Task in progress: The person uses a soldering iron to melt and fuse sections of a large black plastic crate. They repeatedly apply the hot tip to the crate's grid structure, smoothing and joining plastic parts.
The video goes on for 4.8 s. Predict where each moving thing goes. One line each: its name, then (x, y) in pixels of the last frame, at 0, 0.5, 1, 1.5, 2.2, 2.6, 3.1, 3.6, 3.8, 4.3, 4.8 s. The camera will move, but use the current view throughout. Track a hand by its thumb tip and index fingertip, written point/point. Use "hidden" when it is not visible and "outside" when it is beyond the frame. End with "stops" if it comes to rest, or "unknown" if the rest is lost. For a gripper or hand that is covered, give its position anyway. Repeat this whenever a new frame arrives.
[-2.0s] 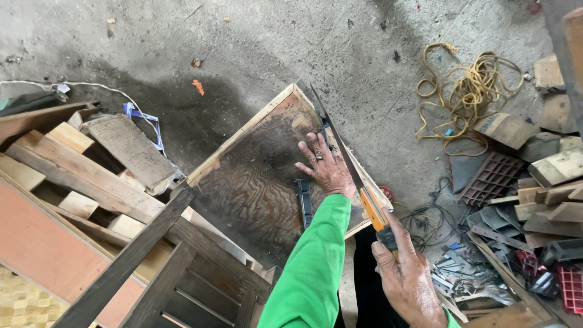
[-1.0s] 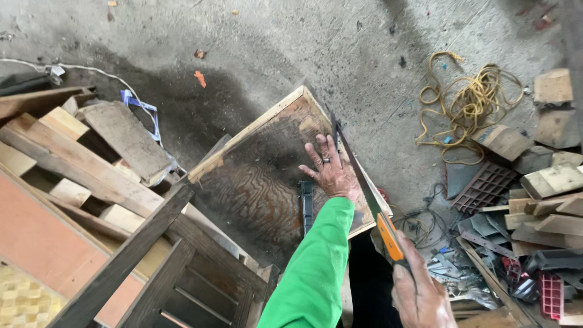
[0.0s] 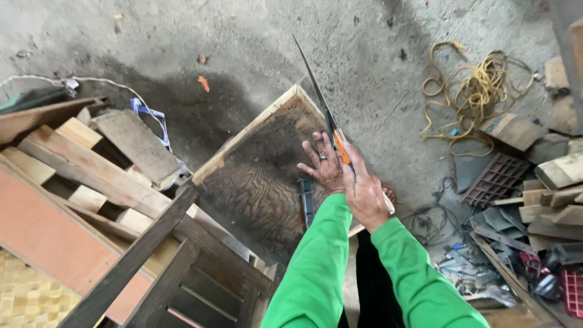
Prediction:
hand saw with orange and black handle: (332, 123) (333, 128) (366, 192) (334, 119) (336, 128) (372, 198) (364, 156) (357, 162) (326, 113) (329, 119) (380, 150)
black plastic strip: (329, 128) (331, 128) (332, 129) (329, 121) (327, 119) (327, 122) (331, 112) (326, 121) (324, 120) (320, 115) (316, 126)
left hand: (341, 145)/(322, 129) (342, 150)/(324, 134) (343, 146)/(324, 130) (337, 144)/(320, 127) (340, 148)/(321, 127) (342, 143)/(321, 122) (340, 140)/(321, 119) (338, 142)/(317, 124) (340, 140)/(315, 122) (342, 141)/(314, 123) (329, 149)/(310, 125)
right hand: (348, 168)/(351, 144) (347, 175)/(350, 148) (382, 229)/(383, 195) (346, 166)/(350, 137) (352, 170)/(353, 141) (388, 238)/(390, 202) (379, 198)/(378, 169) (373, 190)/(369, 161) (341, 137)/(338, 112) (348, 149)/(344, 124) (401, 183)/(398, 158)

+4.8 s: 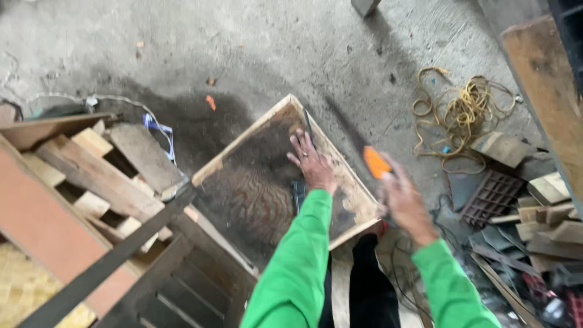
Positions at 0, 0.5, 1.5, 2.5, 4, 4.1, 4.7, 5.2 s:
hand saw with orange and black handle: (364, 148) (376, 223) outside outside outside outside outside outside
black plastic strip: (308, 129) (299, 180) (320, 282) outside outside outside outside outside
black plastic strip: (299, 198) hidden hidden outside hidden hidden outside outside
left hand: (321, 151)/(303, 128) (309, 198)/(291, 199) outside/(327, 317) outside outside outside outside outside
right hand: (384, 177)/(381, 156) (376, 283)/(387, 248) outside outside outside outside outside outside

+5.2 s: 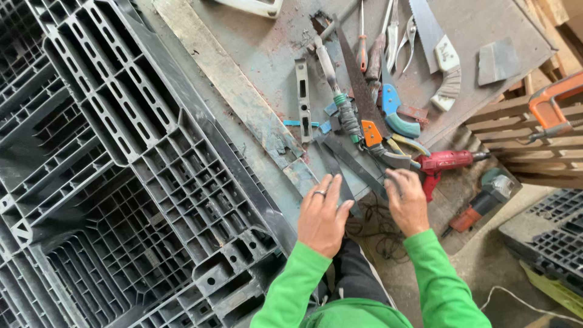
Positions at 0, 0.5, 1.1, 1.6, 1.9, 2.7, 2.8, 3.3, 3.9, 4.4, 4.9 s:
metal pliers: (406, 41) (406, 41) (419, 42) (340, 220) (272, 313) outside outside outside outside outside outside
left hand: (351, 203)/(336, 174) (311, 217)/(309, 206) (309, 208)/(307, 198) (298, 223)/(300, 205) (233, 292)/(225, 286) outside outside outside outside outside outside
right hand: (387, 182)/(388, 169) (411, 90)/(413, 82) (429, 52)/(432, 54) (363, 214)/(358, 249) (289, 303)/(292, 304) outside outside outside outside outside outside

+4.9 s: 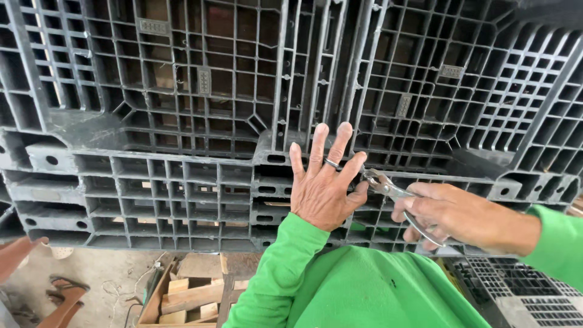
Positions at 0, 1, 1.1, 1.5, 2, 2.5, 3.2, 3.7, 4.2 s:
metal pliers: (398, 197) (401, 189) (401, 194) (394, 199) (383, 179) (384, 175) (399, 187) (445, 195) (510, 222)
left hand: (364, 188)/(360, 157) (379, 191)/(381, 167) (378, 192)/(379, 166) (380, 193)/(381, 162) (371, 191)/(378, 162) (369, 187)/(378, 163) (372, 189)/(386, 168) (356, 184)/(374, 163) (529, 257)/(568, 226)
right hand: (402, 198)/(398, 213) (415, 221)/(423, 175) (413, 225)/(439, 185) (441, 206)/(402, 205) (437, 151)/(413, 179) (430, 153)/(411, 176) (434, 201)/(438, 187) (491, 217)/(528, 193) (544, 231)/(558, 231)

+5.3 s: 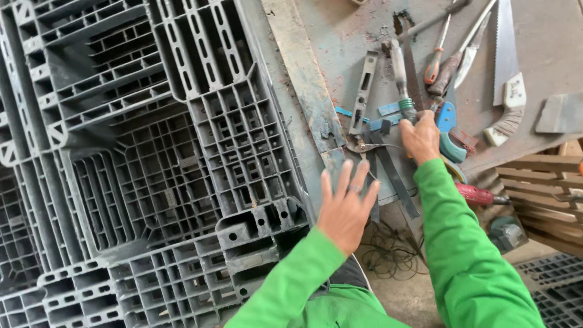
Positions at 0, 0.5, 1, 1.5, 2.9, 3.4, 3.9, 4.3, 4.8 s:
soldering iron with green handle: (404, 96) (411, 180) (349, 320) (171, 317) (140, 323) outside outside outside outside
left hand: (360, 211)/(373, 184) (320, 248)/(316, 226) (154, 293)/(151, 282) (94, 262)/(94, 251) (93, 262)/(94, 253) (96, 264)/(98, 257) (101, 260)/(106, 259) (106, 263)/(108, 261) (109, 264)/(110, 261)
right hand: (404, 119)/(418, 115) (410, 202)/(418, 197) (350, 318)/(365, 307) (222, 327)/(232, 295) outside/(202, 309) outside/(186, 317) outside/(182, 318) outside/(183, 317) outside/(208, 319)

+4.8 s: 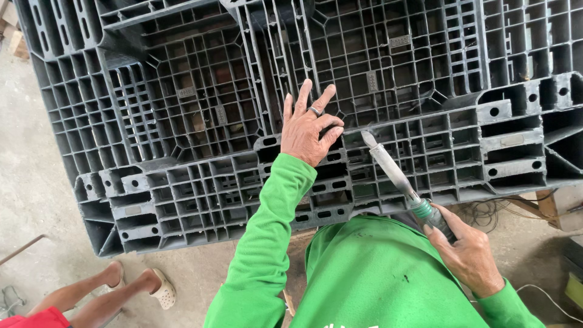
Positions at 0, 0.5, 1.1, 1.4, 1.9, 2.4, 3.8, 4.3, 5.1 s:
soldering iron with green handle: (414, 200) (409, 198) (425, 189) (416, 189) (418, 179) (420, 183) (439, 156) stops
left hand: (344, 130)/(338, 130) (344, 130)/(339, 129) (338, 131)/(344, 128) (334, 133)/(343, 130) (335, 134)/(346, 131) (332, 137)/(345, 134) (335, 135)/(345, 133) (335, 135)/(345, 133) (347, 131)/(341, 132)
right hand: (427, 228)/(434, 206) (421, 224)/(428, 203) (446, 222)/(447, 187) (441, 217)/(443, 184) (446, 209)/(448, 170) (444, 211)/(449, 174) (484, 182)/(469, 145) (478, 177)/(467, 140) (478, 179)/(463, 140)

